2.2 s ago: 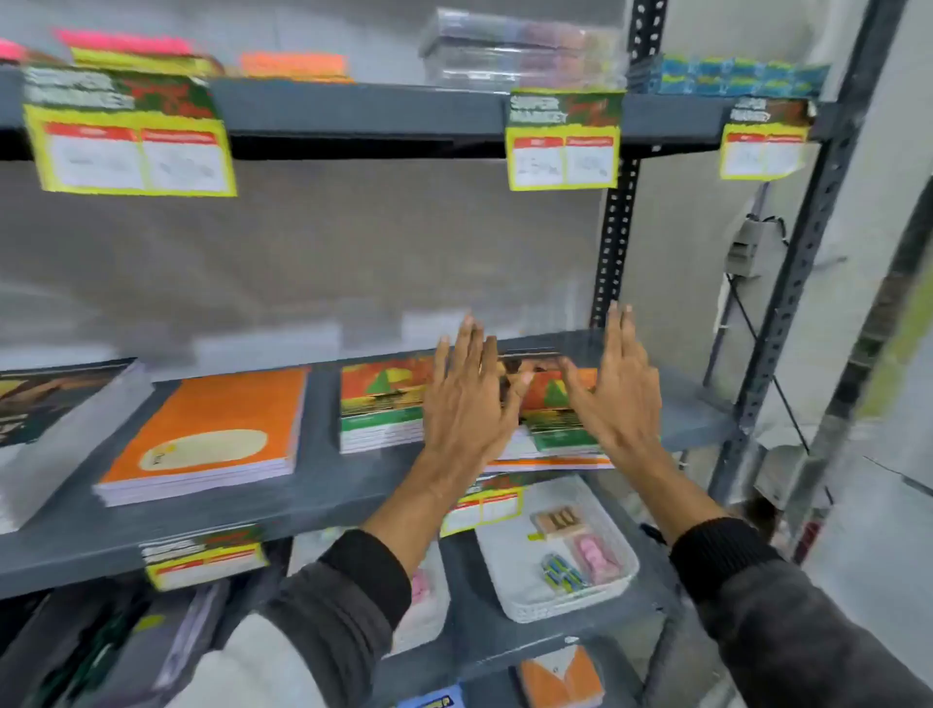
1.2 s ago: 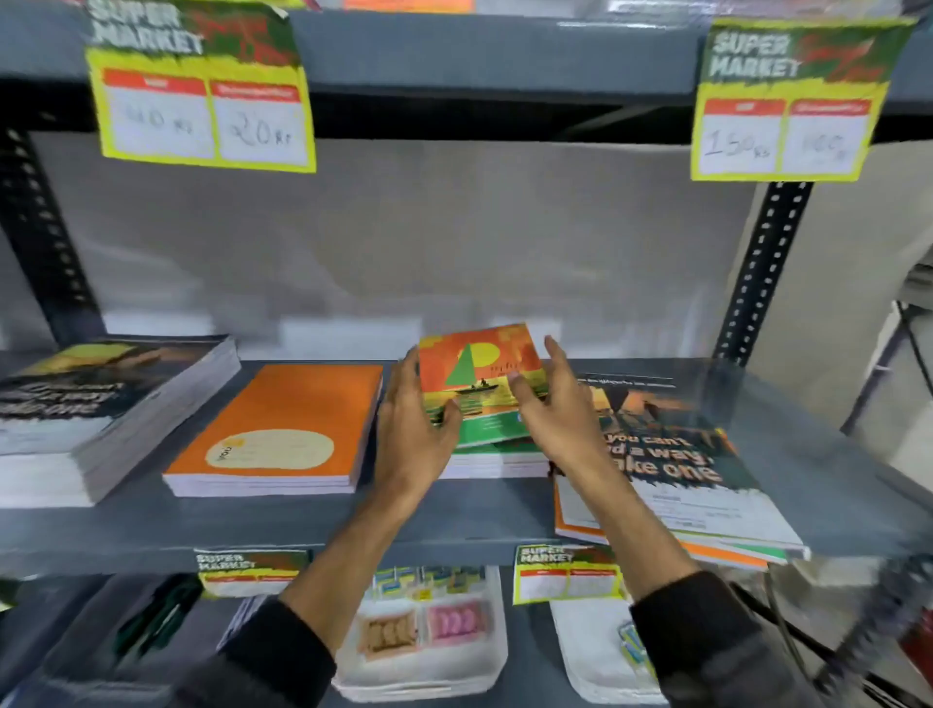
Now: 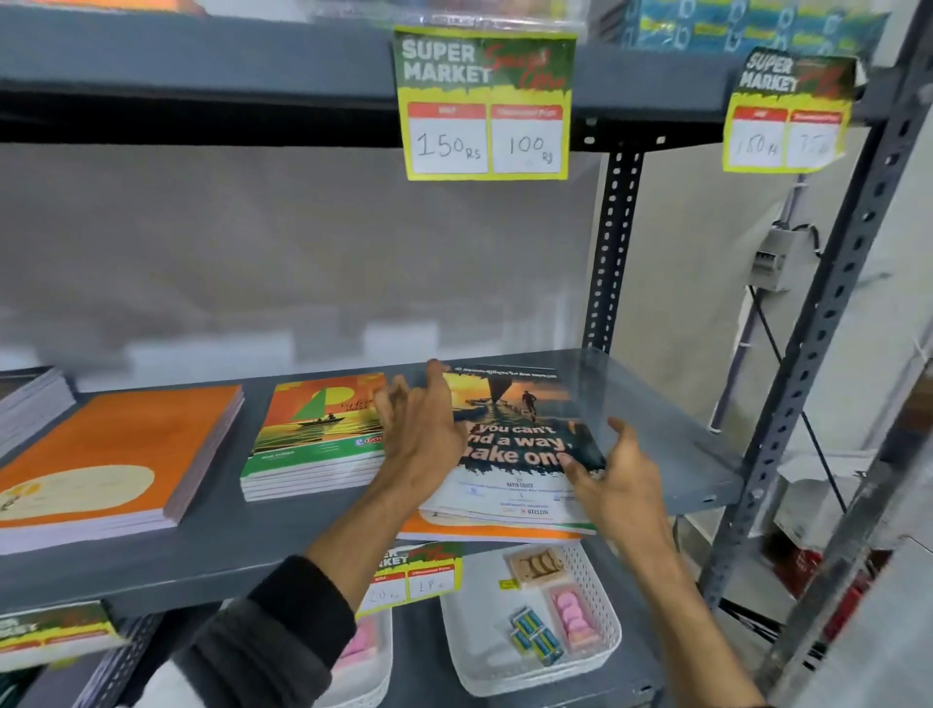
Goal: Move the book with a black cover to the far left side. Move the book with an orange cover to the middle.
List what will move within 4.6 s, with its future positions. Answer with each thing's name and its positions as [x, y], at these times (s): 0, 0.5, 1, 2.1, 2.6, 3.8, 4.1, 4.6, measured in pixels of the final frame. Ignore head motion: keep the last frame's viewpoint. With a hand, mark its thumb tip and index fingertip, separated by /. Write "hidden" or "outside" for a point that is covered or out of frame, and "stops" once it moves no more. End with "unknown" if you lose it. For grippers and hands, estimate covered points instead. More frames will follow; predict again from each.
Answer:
black notebook with slogan cover: [510, 445] [360, 357] outside outside stops
orange notebook with oval label: [474, 531] [474, 531] [474, 531] [474, 531] [474, 531] [474, 531] [456, 458] [400, 374]
left hand: [471, 422]/[444, 367] [281, 351]/[235, 288] outside [6, 353]/outside [495, 473]/[469, 431] [376, 466]/[369, 445] [431, 507]/[418, 456] [348, 428]/[352, 379]
right hand: [564, 462]/[603, 427] [468, 394]/[500, 350] outside [38, 353]/[88, 267] [531, 471]/[610, 432] [435, 419]/[485, 384] [507, 500]/[555, 492] [489, 464]/[497, 439]

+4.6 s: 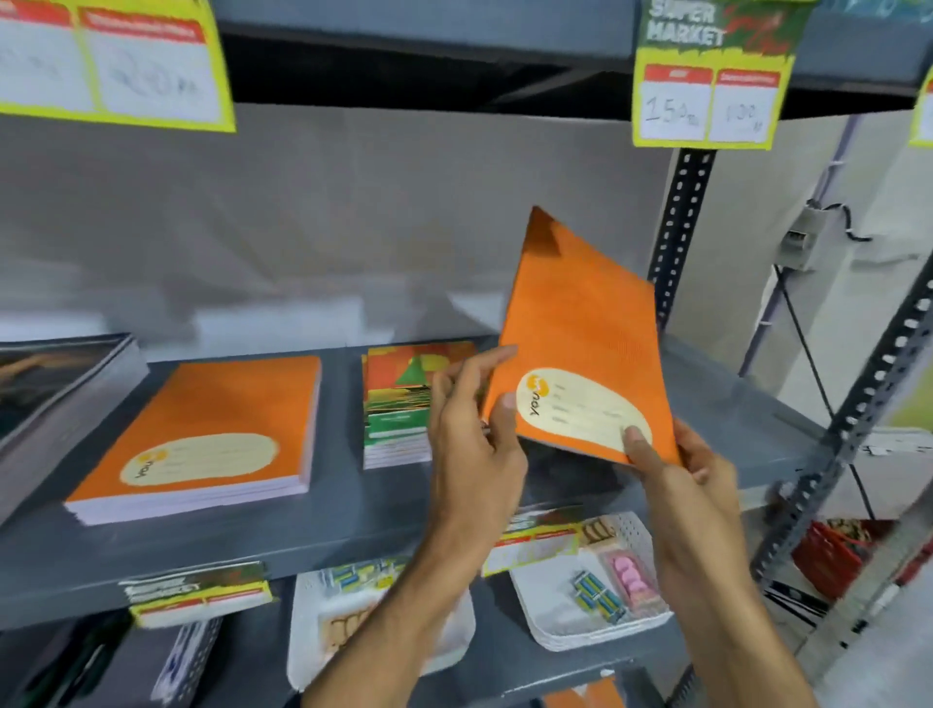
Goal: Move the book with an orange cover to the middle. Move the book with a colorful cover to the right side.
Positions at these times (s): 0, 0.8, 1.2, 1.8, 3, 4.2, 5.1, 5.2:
colorful sailboat notebook: [411, 385] [411, 385] [411, 385] [411, 385] [423, 386] [426, 385] stops
orange notebook with oval label: [583, 343] [232, 408] [209, 415] stops
left hand: [501, 396]/[514, 348] [97, 453]/[112, 424] [66, 478]/[80, 448] [81, 495]/[80, 463] [388, 410]/[382, 399] [379, 436]/[369, 402] [354, 423]/[346, 385] [280, 409]/[273, 380]
right hand: [628, 432]/[630, 409] [261, 434]/[289, 420] [204, 474]/[229, 423] [230, 485]/[236, 446] [474, 384]/[477, 369] [488, 421]/[486, 399] [463, 435]/[488, 353] [390, 414]/[419, 331]

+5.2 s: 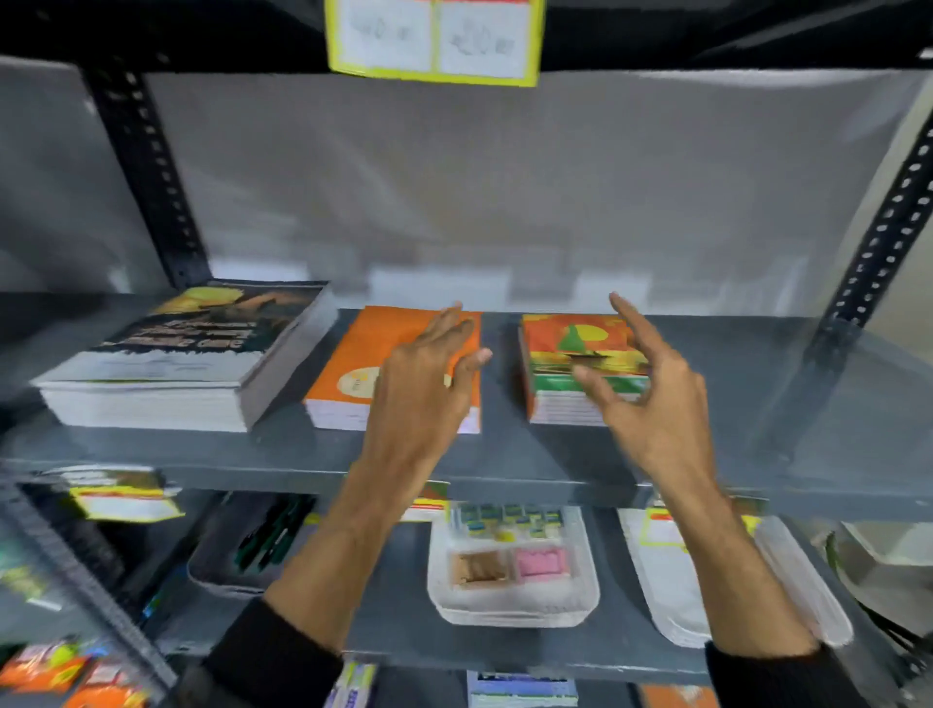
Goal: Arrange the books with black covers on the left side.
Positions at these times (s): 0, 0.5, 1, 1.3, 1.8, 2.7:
left hand: [479, 353]/[470, 327] [138, 351]/[161, 352] [53, 369]/[46, 338] [43, 370]/[54, 350] stops
right hand: [578, 370]/[617, 293] [191, 363]/[240, 322] [197, 386]/[210, 362] [200, 388]/[219, 366] [196, 388]/[217, 356] [199, 387]/[216, 355]

